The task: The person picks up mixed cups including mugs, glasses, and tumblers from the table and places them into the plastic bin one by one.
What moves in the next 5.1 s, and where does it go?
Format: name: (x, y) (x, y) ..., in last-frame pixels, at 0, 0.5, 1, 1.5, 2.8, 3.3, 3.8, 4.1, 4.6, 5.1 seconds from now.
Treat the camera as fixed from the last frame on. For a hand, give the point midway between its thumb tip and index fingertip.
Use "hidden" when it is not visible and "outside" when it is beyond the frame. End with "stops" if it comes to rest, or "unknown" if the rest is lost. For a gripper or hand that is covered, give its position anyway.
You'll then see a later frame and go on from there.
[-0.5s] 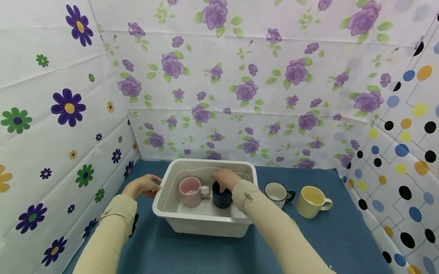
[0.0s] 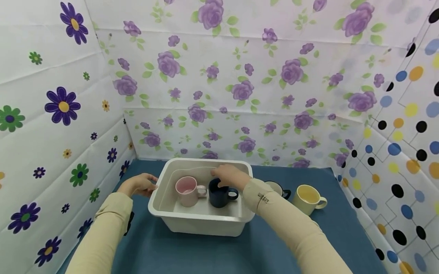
right hand: (214, 181) (215, 186) (219, 183) (228, 180) (267, 186) (265, 188) (261, 188) stops

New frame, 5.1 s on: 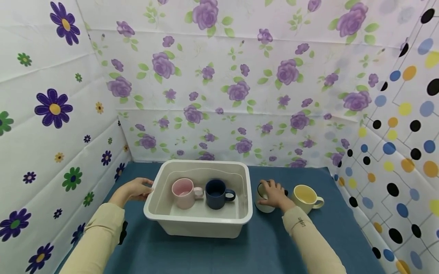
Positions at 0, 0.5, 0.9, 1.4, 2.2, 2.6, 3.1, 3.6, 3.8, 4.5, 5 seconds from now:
white mug with black rim and handle: (266, 198) (266, 197) (267, 191) (269, 184) (268, 170) (266, 169) (261, 169) (249, 171) (241, 173) (214, 182) (199, 190)
right hand: (255, 189) (258, 190) (257, 181) (259, 173) (261, 159) (256, 157) (250, 157) (237, 158) (229, 160) (201, 170) (188, 181)

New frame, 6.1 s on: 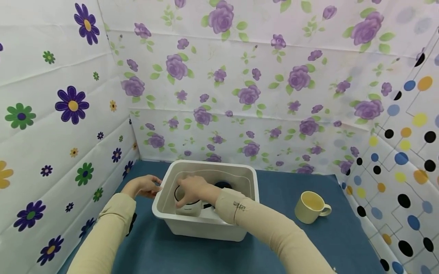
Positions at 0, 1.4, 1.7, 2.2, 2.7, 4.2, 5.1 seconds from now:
white mug with black rim and handle: (188, 202) (185, 209) stops
right hand: (177, 194) (174, 210) (176, 213) (177, 214) (181, 217) (187, 207) (212, 204)

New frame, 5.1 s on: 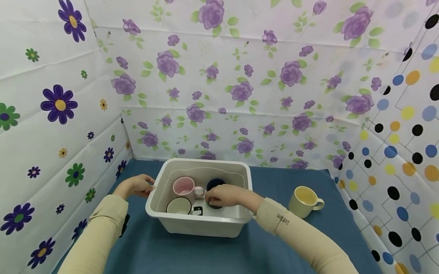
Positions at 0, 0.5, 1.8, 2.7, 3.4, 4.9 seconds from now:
right hand: (206, 202) (221, 205) (267, 202) (296, 185) (295, 183) (294, 194)

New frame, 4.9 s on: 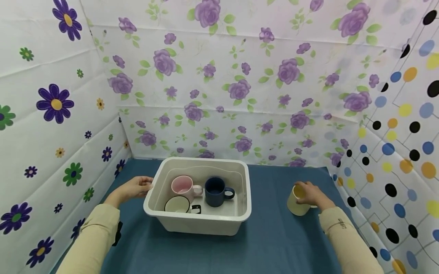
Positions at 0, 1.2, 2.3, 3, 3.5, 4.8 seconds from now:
yellow mug: (300, 199) (297, 201) (284, 189) (267, 180) (259, 178) (215, 197)
right hand: (292, 192) (288, 192) (274, 179) (258, 169) (248, 167) (202, 188)

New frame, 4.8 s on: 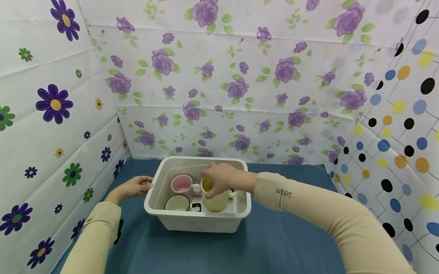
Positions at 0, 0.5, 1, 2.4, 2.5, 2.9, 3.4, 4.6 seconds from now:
yellow mug: (215, 195) (206, 199) (206, 201) (216, 207) stops
right hand: (202, 186) (192, 192) (192, 193) (203, 203) (204, 204) (205, 206) (205, 205) (213, 200)

